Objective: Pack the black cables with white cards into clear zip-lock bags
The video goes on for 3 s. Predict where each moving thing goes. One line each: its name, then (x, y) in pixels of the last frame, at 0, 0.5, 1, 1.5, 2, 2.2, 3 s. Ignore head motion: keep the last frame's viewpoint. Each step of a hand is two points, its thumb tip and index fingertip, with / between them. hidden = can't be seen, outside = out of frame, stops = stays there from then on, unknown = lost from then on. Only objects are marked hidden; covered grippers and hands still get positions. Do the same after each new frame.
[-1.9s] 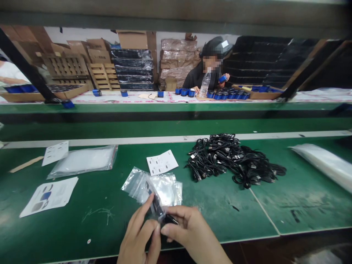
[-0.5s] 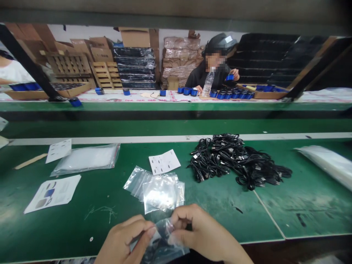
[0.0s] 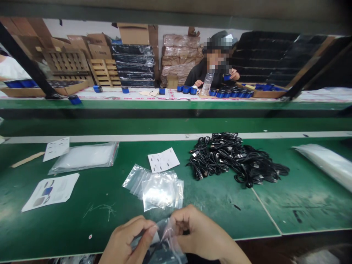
clear zip-lock bag with white card: (163, 245) (162, 243) (161, 247) (157, 238) (154, 240) (152, 242) (159, 238)
coiled black cable: (162, 251) (162, 247) (157, 255) (156, 240) (156, 249) (154, 247) (164, 240)
right hand: (166, 247)/(174, 246) (168, 234)/(170, 224) (170, 252)/(165, 249) (172, 219)/(164, 225) (165, 230)/(165, 220) (166, 222)/(165, 214) (170, 213)/(170, 223)

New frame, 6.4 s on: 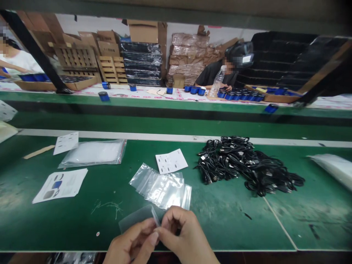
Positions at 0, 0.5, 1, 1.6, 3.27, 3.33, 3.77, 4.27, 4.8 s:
clear zip-lock bag: (140, 221) (144, 212) (145, 212) (140, 222) hidden (144, 208) (144, 207) (131, 200) (126, 194)
white printed card: (172, 161) (172, 161) (172, 161) (172, 161) (167, 160) (167, 160) (166, 162) (157, 212) (147, 238)
right hand: (159, 230)/(164, 234) (160, 233)/(159, 238) (161, 234)/(158, 240) (170, 232)/(155, 221) (158, 167)/(167, 151) (155, 168)/(167, 150) (157, 167)/(168, 147) (167, 218)/(167, 225) (153, 239)/(149, 245)

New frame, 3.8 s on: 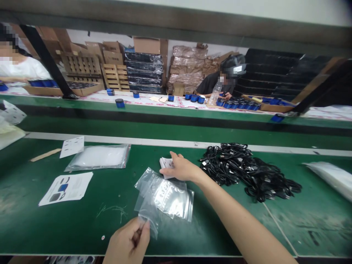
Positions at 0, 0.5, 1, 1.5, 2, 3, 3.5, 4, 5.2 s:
clear zip-lock bag: (149, 210) (137, 203) (132, 197) (137, 196) (150, 204) (154, 220) hidden hidden (165, 198)
white printed card: (169, 166) (163, 214) (153, 241) (156, 240) (157, 235) (159, 224) hidden hidden (165, 197)
coiled black cable: hidden hidden hidden hidden hidden hidden hidden (183, 229) (176, 233)
left hand: (147, 223)/(142, 245) (142, 212)/(145, 223) (131, 214)/(135, 226) (134, 209)/(135, 222) (148, 221)/(148, 238) unknown
right hand: (162, 171)/(171, 152) (173, 220)/(173, 227) (159, 242)/(156, 247) (159, 248)/(162, 257) unknown

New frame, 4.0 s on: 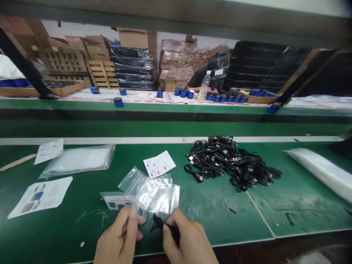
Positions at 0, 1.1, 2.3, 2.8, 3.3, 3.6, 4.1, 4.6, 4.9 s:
clear zip-lock bag: hidden (145, 198) (150, 209) (151, 207) (150, 207) (151, 208) (153, 213) stops
white printed card: hidden (145, 196) (150, 207) (151, 202) (150, 203) (149, 204) (152, 208) (155, 211) (153, 212)
coiled black cable: (166, 227) (155, 232) (168, 229) (168, 222) (165, 229) (165, 228) (166, 224) (161, 222) (156, 219)
right hand: (171, 223)/(167, 226) (163, 234)/(155, 240) (161, 220)/(160, 225) (165, 213)/(163, 220) (170, 232)/(163, 213) (161, 223)/(161, 216) (157, 220)/(167, 223) (166, 236)/(155, 220) (167, 234)/(156, 224)

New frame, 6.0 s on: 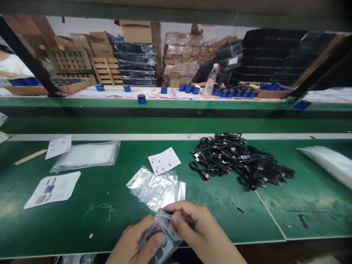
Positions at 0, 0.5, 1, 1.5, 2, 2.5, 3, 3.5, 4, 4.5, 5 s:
clear zip-lock bag: (160, 238) (158, 235) (164, 234) (160, 234) (159, 222) (158, 236) (160, 236) (161, 244) (160, 246) hidden hidden
left hand: (164, 232)/(163, 240) (154, 214)/(153, 226) (150, 214)/(152, 225) (149, 208)/(151, 214) (152, 216)/(152, 218) (154, 210)/(156, 216) (155, 216)/(156, 226) (158, 225)/(159, 236) (158, 231)/(160, 241) unknown
right hand: (173, 219)/(164, 211) (166, 213)/(168, 229) (174, 208)/(178, 224) (166, 210)/(166, 223) (160, 215)/(160, 229) (165, 210)/(160, 218) (163, 218)/(162, 227) (165, 225)/(168, 237) (166, 228)/(171, 245) (146, 221)/(147, 199) (157, 218)/(149, 220)

